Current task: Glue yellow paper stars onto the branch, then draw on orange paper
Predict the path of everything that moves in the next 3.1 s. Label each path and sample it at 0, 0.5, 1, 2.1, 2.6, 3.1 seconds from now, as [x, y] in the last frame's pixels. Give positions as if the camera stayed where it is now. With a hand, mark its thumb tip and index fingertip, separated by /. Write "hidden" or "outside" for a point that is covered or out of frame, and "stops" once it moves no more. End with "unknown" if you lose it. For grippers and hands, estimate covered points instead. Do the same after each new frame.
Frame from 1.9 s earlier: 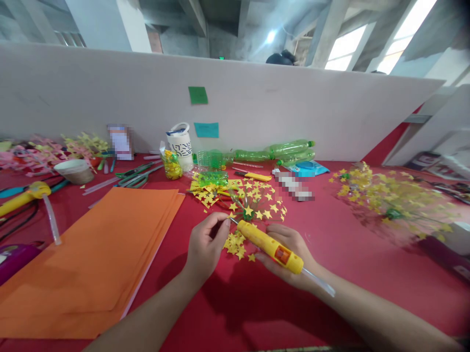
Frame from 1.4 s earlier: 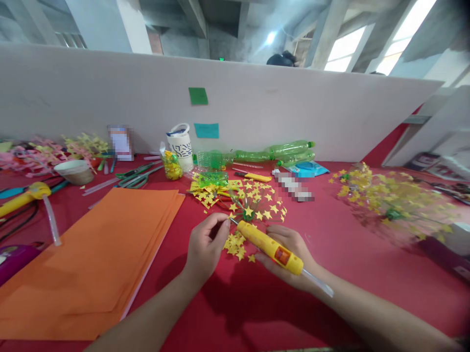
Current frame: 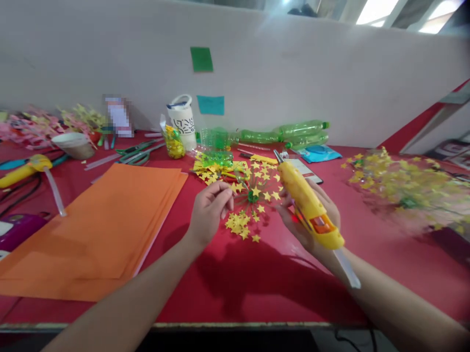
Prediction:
yellow hot glue gun: [308, 203] [295, 219] [290, 228] [277, 221] [274, 217] [293, 241]
yellow paper star: [234, 189] [249, 203] hidden hidden hidden hidden
left hand: [233, 191]/[236, 198] [247, 205]/[246, 213] [252, 210]/[250, 225] [255, 216]/[259, 213] stops
right hand: [278, 210]/[286, 208] [280, 210]/[275, 210] [279, 220]/[274, 216] [266, 219]/[269, 215] [265, 215]/[270, 214] [273, 229]/[272, 226]

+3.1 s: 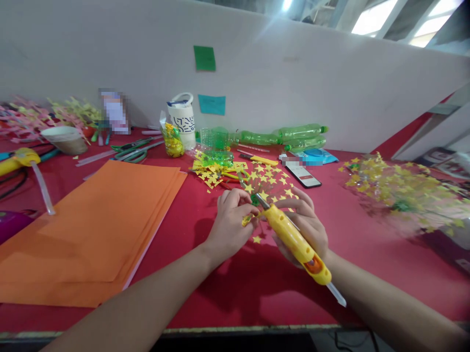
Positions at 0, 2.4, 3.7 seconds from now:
yellow hot glue gun: [295, 242] [306, 178] [319, 195]
green plastic branch with yellow stars: [256, 198] [270, 188] [270, 188]
left hand: [253, 215]/[258, 215] [237, 199]/[231, 198] [248, 247]/[253, 243]
right hand: [274, 231]/[274, 227] [296, 184]/[300, 186] [302, 198]/[308, 196]

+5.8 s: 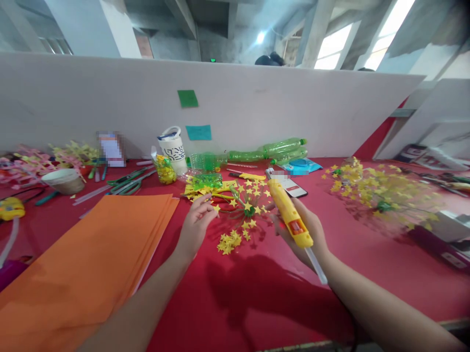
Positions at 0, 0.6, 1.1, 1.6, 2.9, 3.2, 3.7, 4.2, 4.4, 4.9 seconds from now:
yellow hot glue gun: [289, 212] [274, 205] [282, 199] [289, 234] [270, 246] [265, 239] stops
yellow paper star: [217, 208] [239, 228] [249, 235] [247, 236] [245, 235] [226, 218] stops
left hand: [216, 211]/[219, 219] [238, 230]/[237, 237] [247, 241]/[249, 247] [245, 241]/[246, 249] [243, 239]/[245, 247] [226, 222]/[228, 228] stops
right hand: [274, 224]/[283, 225] [270, 216]/[273, 210] [275, 208]/[277, 196] [272, 229]/[273, 222] [256, 248]/[262, 245] [255, 251]/[263, 249] [253, 250]/[264, 252] stops

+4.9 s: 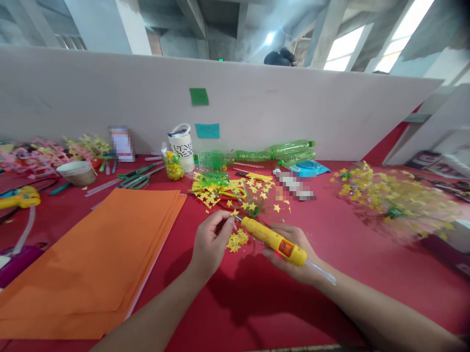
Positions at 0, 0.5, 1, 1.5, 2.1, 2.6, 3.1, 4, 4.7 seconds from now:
yellow hot glue gun: [274, 241] [273, 239] [279, 242] [282, 240] [290, 225] [272, 223] [270, 221] [285, 240] [306, 228]
yellow paper star: [236, 213] [235, 214] [255, 242] [258, 243] [253, 236] [258, 225] [259, 226] [256, 225] hidden
left hand: [233, 219]/[235, 223] [232, 222]/[235, 223] [251, 242]/[250, 253] [253, 244]/[252, 253] [248, 228]/[248, 229] [255, 229]/[258, 225] [257, 230]/[260, 225] [255, 230]/[258, 223] [232, 224]/[233, 216]
right hand: [263, 248]/[269, 251] [263, 246]/[274, 252] [265, 243]/[267, 244] [265, 240]/[264, 242] [273, 228]/[273, 227] [261, 229]/[265, 225] [259, 228]/[265, 223] [269, 236]/[269, 231] [285, 224]/[285, 220]

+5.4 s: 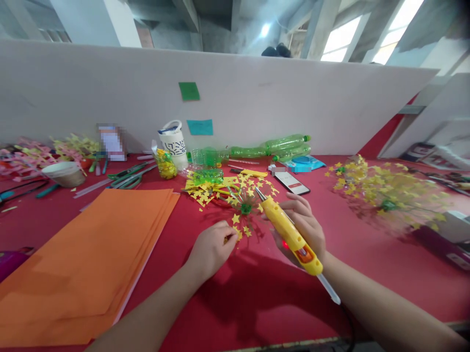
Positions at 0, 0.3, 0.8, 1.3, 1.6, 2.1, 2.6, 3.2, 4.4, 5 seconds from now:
yellow hot glue gun: [291, 235] [291, 235] [277, 245] [277, 243] [280, 242] [267, 265] [272, 255] [268, 246] [266, 246] [277, 237]
yellow paper star: hidden hidden hidden hidden [234, 231] hidden hidden [225, 213] [226, 211] [235, 228]
left hand: [236, 235]/[237, 244] [233, 235]/[232, 243] [235, 239]/[234, 244] [234, 235]/[235, 242] [233, 232]/[232, 237] [253, 255]/[248, 262] [250, 245]/[251, 248] [225, 220]/[227, 219] [224, 218]/[226, 220] [234, 227]/[234, 233]
right hand: [274, 230]/[273, 224] [272, 232]/[271, 225] [267, 242]/[264, 233] [266, 240]/[264, 232] [268, 236]/[266, 230] [257, 253]/[255, 250] [257, 247]/[260, 246] [255, 252]/[264, 251] [252, 250]/[265, 252] [260, 240]/[262, 238]

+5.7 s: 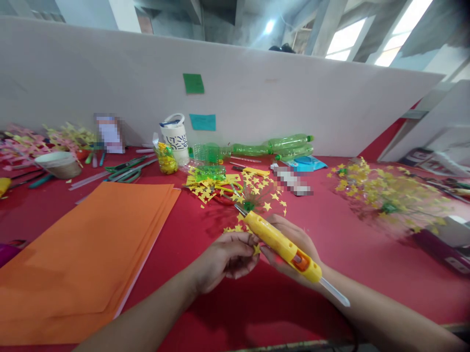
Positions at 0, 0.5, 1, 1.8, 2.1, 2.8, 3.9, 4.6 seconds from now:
yellow hot glue gun: [283, 245] [293, 226] [291, 225] [287, 222] [284, 224] [283, 225] [274, 225] [298, 190]
green plastic branch with yellow stars: [250, 203] [250, 203] [250, 203] [250, 203] [250, 203] [248, 206] [254, 208] [260, 206]
yellow paper star: [257, 249] [249, 229] [251, 231] [250, 229] [253, 229] [261, 228] [261, 226] [257, 226]
left hand: [253, 252]/[257, 257] [253, 243]/[254, 245] [254, 241]/[256, 228] [256, 232]/[257, 230] [258, 231]/[258, 230] [261, 232]/[261, 229] [263, 232]/[262, 229] [258, 223]/[255, 225]
right hand: [262, 247]/[262, 244] [277, 227]/[276, 228] [277, 230]/[282, 231] [276, 229]/[283, 231] [275, 232]/[279, 230] [272, 231]/[276, 232] [263, 235]/[268, 230] [286, 192]/[283, 185]

